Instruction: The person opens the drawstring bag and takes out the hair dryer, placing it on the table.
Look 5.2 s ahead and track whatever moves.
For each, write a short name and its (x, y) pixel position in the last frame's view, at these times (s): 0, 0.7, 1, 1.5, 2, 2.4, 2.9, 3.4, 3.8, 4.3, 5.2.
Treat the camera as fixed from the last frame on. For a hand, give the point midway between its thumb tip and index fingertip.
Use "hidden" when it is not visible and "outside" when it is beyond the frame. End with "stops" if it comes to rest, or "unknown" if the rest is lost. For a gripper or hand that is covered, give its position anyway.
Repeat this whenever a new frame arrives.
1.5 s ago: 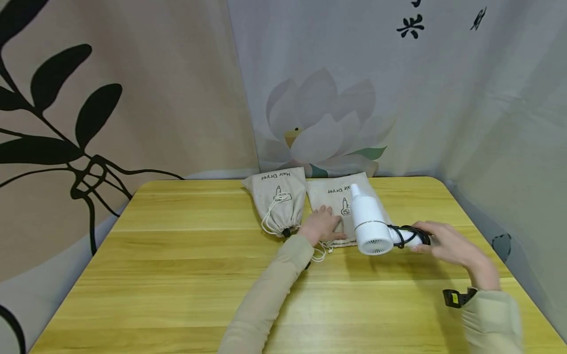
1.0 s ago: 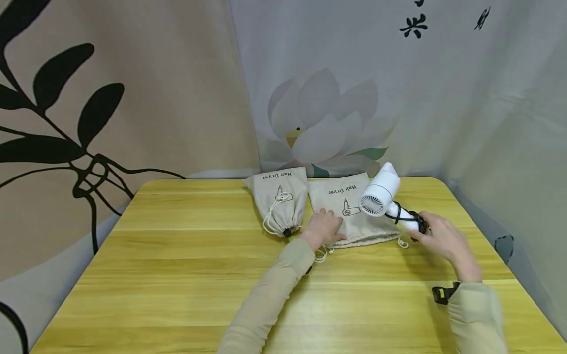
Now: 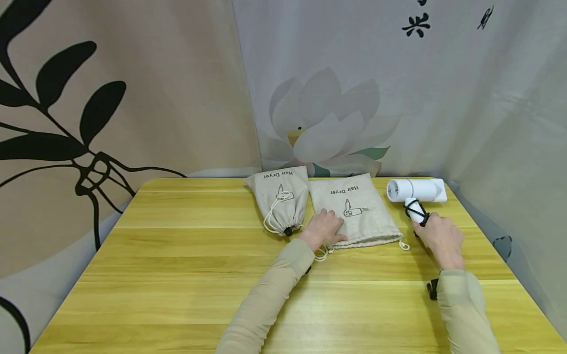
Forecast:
left hand: (337, 233) (336, 230) (330, 212) (301, 204) (289, 219) (284, 226) (279, 228) (276, 229) stops
right hand: (417, 225) (407, 225) (404, 219) (355, 219) (351, 230) (353, 232) (337, 222) (298, 223) (287, 225) stops

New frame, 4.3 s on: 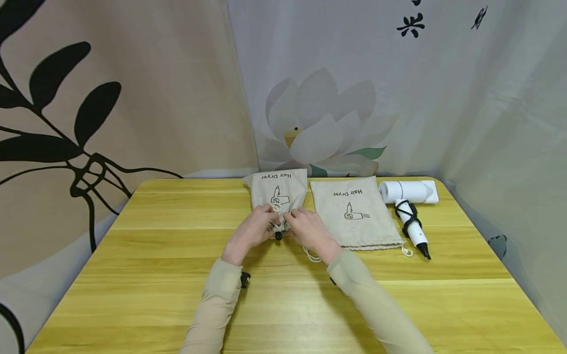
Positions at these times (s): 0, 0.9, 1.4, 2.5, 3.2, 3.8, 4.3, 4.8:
left hand: (270, 231) (271, 230) (270, 228) (269, 224) (267, 222) stops

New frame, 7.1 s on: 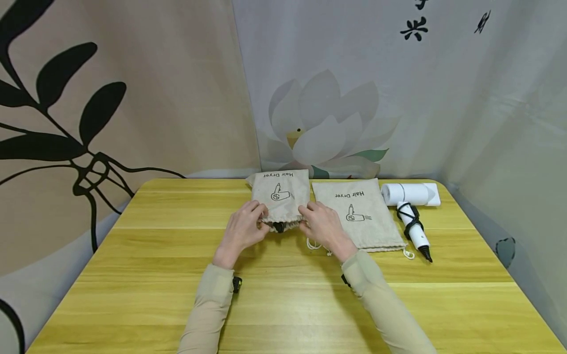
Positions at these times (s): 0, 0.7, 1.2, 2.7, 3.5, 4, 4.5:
left hand: (257, 221) (254, 221) (253, 221) (250, 224) (245, 223) stops
right hand: (299, 219) (301, 217) (303, 218) (305, 219) (312, 218) stops

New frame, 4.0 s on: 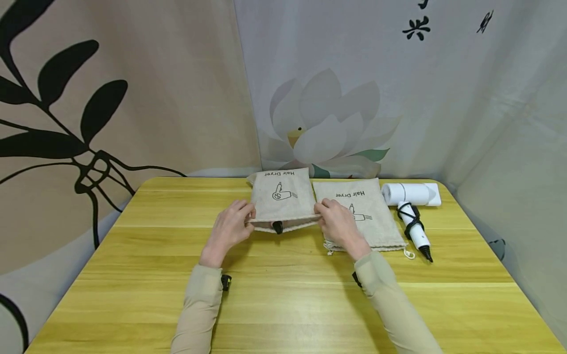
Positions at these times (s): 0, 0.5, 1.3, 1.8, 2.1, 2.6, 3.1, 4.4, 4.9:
beige drawstring bag: (283, 198) (282, 198) (282, 200) (283, 200) (283, 199) (283, 199) (282, 199) (278, 209) (279, 216)
left hand: (245, 221) (246, 221) (256, 218) (256, 217) (259, 215) (274, 216) (269, 219) (260, 231) (249, 231)
right hand: (315, 216) (314, 218) (286, 220) (277, 214) (278, 208) (277, 201) (273, 206) (305, 208) (316, 197)

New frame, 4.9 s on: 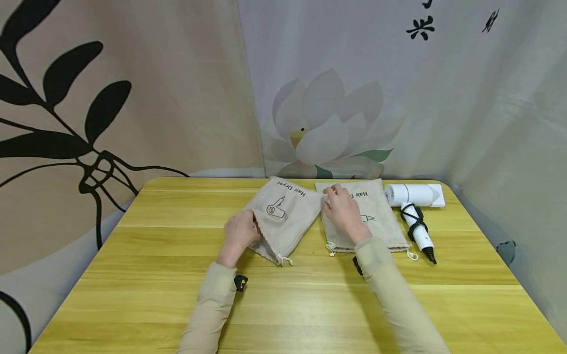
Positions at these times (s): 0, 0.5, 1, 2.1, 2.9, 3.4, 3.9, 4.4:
left hand: (251, 231) (247, 230) (248, 229) (242, 232) (248, 229) (247, 226) (241, 229) (234, 233)
right hand: (319, 197) (322, 202) (326, 206) (335, 206) (317, 216) (316, 218) stops

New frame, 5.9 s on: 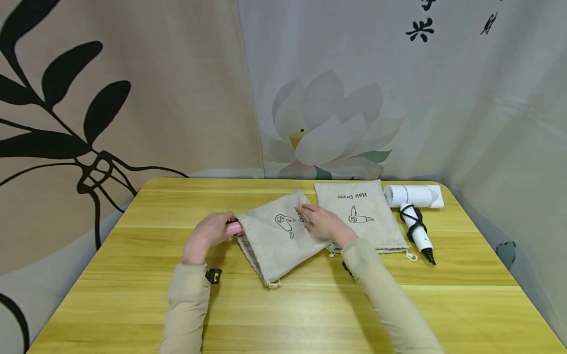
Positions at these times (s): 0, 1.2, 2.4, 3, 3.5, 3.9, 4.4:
beige drawstring bag: (280, 235) (279, 236) (277, 230) (278, 222) stops
right hand: (294, 215) (293, 220) (299, 216) (300, 222) stops

